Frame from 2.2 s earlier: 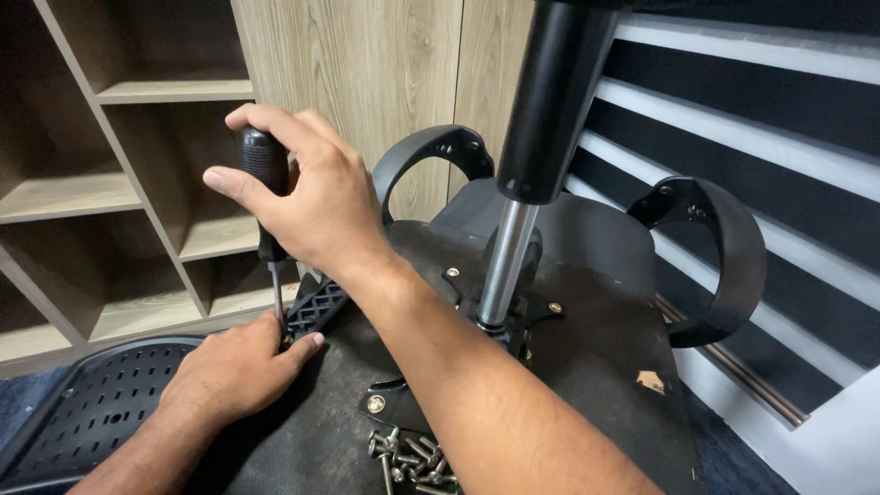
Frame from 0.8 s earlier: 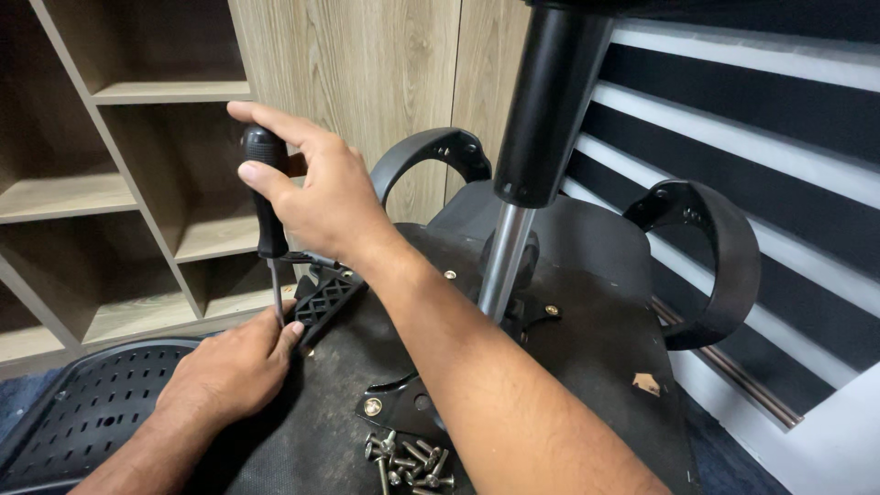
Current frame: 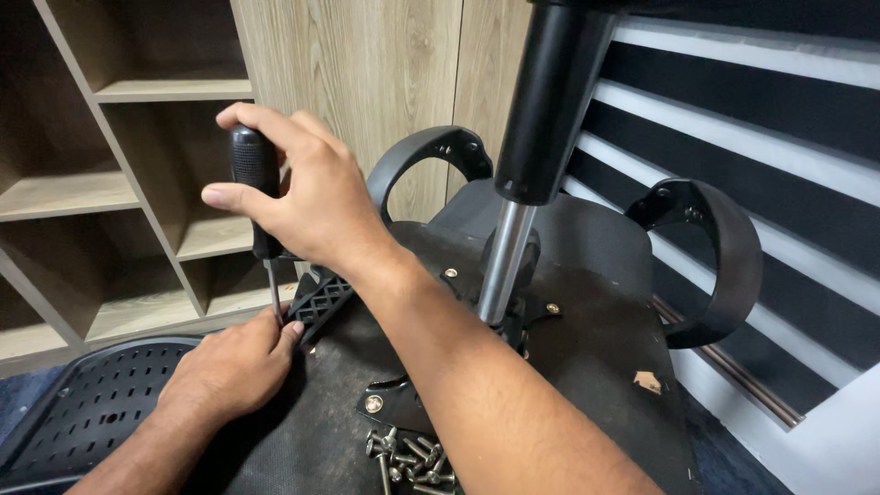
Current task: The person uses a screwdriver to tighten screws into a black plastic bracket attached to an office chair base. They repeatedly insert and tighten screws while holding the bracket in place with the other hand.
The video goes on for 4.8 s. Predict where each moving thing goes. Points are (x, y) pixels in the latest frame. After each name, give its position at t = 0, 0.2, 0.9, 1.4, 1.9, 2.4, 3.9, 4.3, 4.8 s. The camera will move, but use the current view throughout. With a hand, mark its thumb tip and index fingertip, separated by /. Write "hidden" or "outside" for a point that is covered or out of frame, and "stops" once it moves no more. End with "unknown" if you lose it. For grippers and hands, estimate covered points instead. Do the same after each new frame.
left hand: (294, 326)/(276, 330) (316, 337)/(271, 335) (314, 367)/(301, 297) (316, 363)/(305, 304) (311, 366)/(303, 306) (311, 327)/(292, 311) (313, 362)/(288, 303) (310, 361)/(289, 305) (308, 358)/(283, 314)
right hand: (221, 199)/(229, 126) (223, 185)/(210, 103) (248, 182)/(233, 106) (238, 184)/(226, 111) (234, 189)/(223, 115) (221, 180)/(222, 110) (212, 192)/(212, 110) (215, 195)/(222, 121) (231, 196)/(212, 115)

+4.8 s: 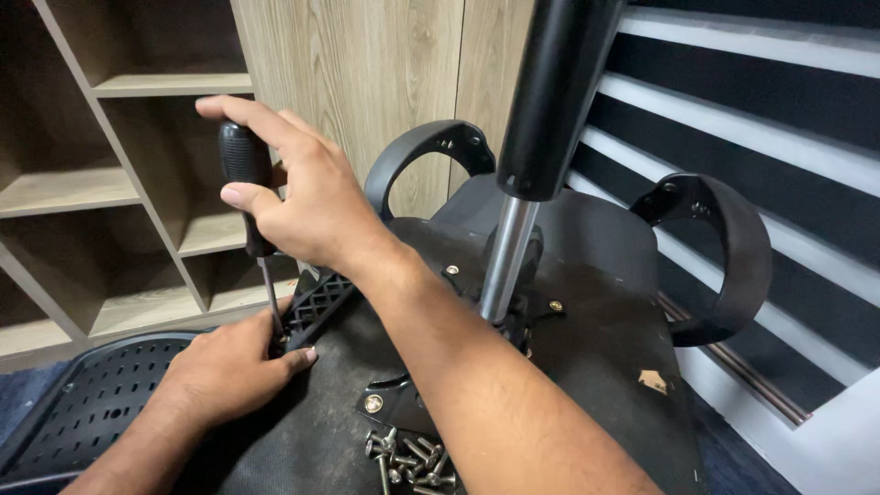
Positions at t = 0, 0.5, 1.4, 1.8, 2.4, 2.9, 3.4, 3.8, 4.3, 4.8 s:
black-handled screwdriver: (254, 209) (256, 210) (259, 208) (253, 210) (257, 208) (265, 212) (255, 213) (265, 210) (260, 210) (280, 211)
left hand: (309, 355)/(284, 310) (293, 319)/(273, 336) (288, 326)/(271, 336) (286, 327)/(270, 337) (287, 328)/(272, 334) (284, 331)/(270, 334) (286, 331)/(270, 336) (284, 332)/(275, 329) (284, 331)/(271, 333) (283, 333)/(271, 326)
right hand: (228, 191)/(208, 107) (225, 190)/(202, 100) (221, 187)/(218, 112) (218, 177)/(196, 101) (224, 184)/(202, 104) (223, 203)/(220, 120) (212, 187)/(186, 108) (217, 173)/(227, 113) (227, 187)/(212, 115) (240, 176)/(259, 119)

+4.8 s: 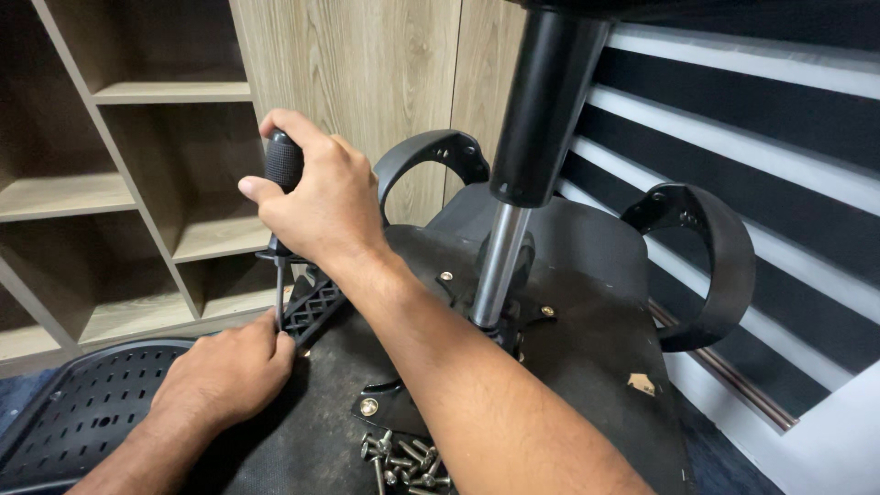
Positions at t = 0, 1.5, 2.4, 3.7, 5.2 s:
black-handled screwdriver: (282, 216) (273, 216) (259, 217) (504, 374) outside
left hand: (282, 336)/(269, 330) (282, 338)/(264, 346) (280, 338)/(265, 339) (310, 355)/(281, 323) (378, 400)/(371, 373)
right hand: (243, 182)/(263, 127) (251, 208)/(241, 118) (240, 206)/(218, 115) (446, 374)/(426, 307) outside/(784, 461)

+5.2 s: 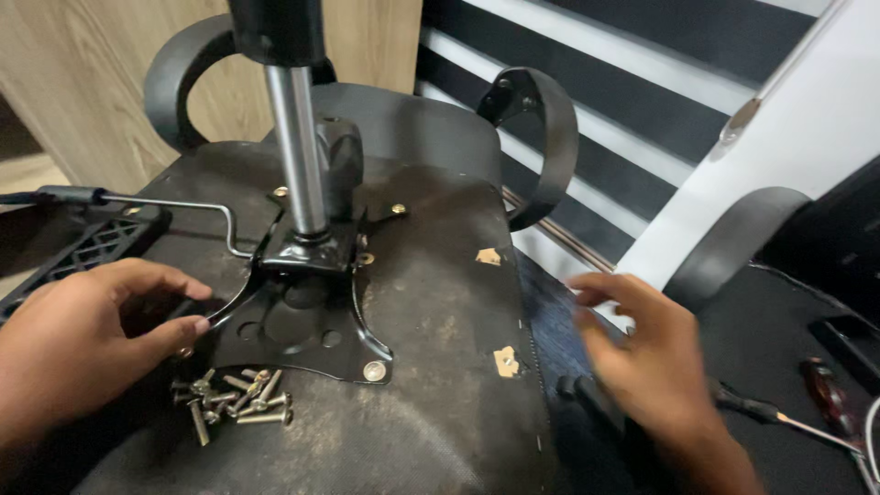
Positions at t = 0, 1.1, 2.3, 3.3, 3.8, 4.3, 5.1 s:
black-handled screwdriver: (756, 410) hidden hidden hidden hidden hidden (149, 130)
left hand: (205, 328)/(195, 304) (176, 375)/(186, 345) (131, 296)/(99, 218) (143, 287)/(125, 210) (138, 286)/(124, 216) (125, 276)/(116, 234) (74, 209)/(19, 218)
right hand: (578, 319)/(571, 285) (169, 316)/(159, 298) (122, 183)/(133, 169) (33, 164)/(24, 160) (630, 205)/(622, 220) (665, 375)/(676, 351) (196, 152)/(182, 100)

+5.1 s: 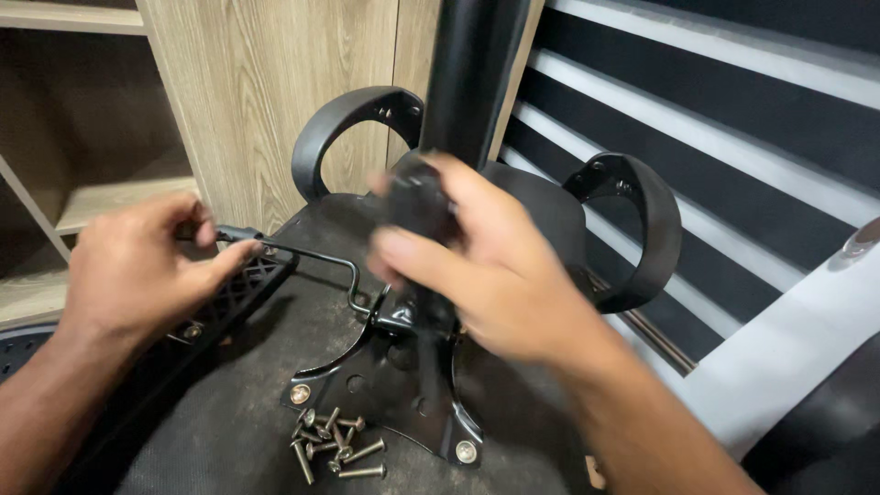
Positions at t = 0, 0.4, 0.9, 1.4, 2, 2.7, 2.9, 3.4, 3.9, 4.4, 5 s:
black-handled screwdriver: (424, 268) (289, 90) (263, 123) (256, 130) (241, 133) (259, 133) (256, 134) (246, 129) (248, 134) (269, 126) (276, 126)
left hand: (243, 251)/(202, 252) (280, 262)/(271, 229) (267, 261)/(264, 238) (265, 262)/(263, 243) (266, 262)/(261, 243) (273, 263)/(266, 242) (284, 268)/(252, 248) (278, 240)/(252, 240) (271, 242)/(251, 246) (270, 242)/(256, 245) (274, 244)/(266, 236)
right hand: (393, 248)/(382, 198) (259, 62)/(285, 3) (244, 97)/(261, 30) (233, 106)/(243, 32) (215, 109)/(211, 34) (221, 110)/(233, 35) (240, 107)/(238, 28) (235, 100)/(229, 21) (217, 100)/(218, 22) (253, 85)/(265, 17) (260, 82)/(281, 24)

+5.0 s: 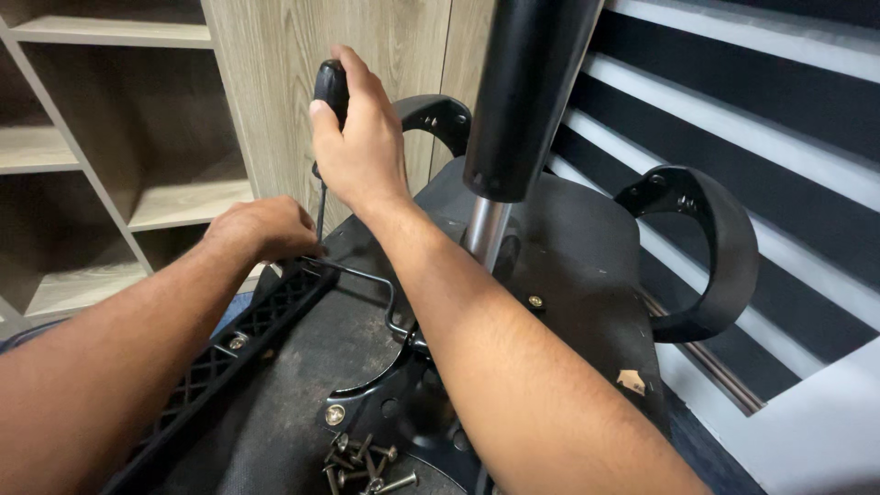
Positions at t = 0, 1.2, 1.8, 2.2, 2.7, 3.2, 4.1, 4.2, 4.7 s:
black-handled screwdriver: (326, 142) (344, 144) (320, 144) (315, 140) (325, 138) stops
left hand: (317, 256)/(310, 246) (316, 249)/(301, 235) stops
right hand: (313, 98)/(335, 39) (325, 110)/(349, 52) (295, 119)/(308, 35) (299, 98)/(295, 27) (299, 95)/(317, 36) (310, 101)/(323, 38) (309, 115)/(312, 29) (302, 115)/(299, 23) (301, 105)/(311, 35)

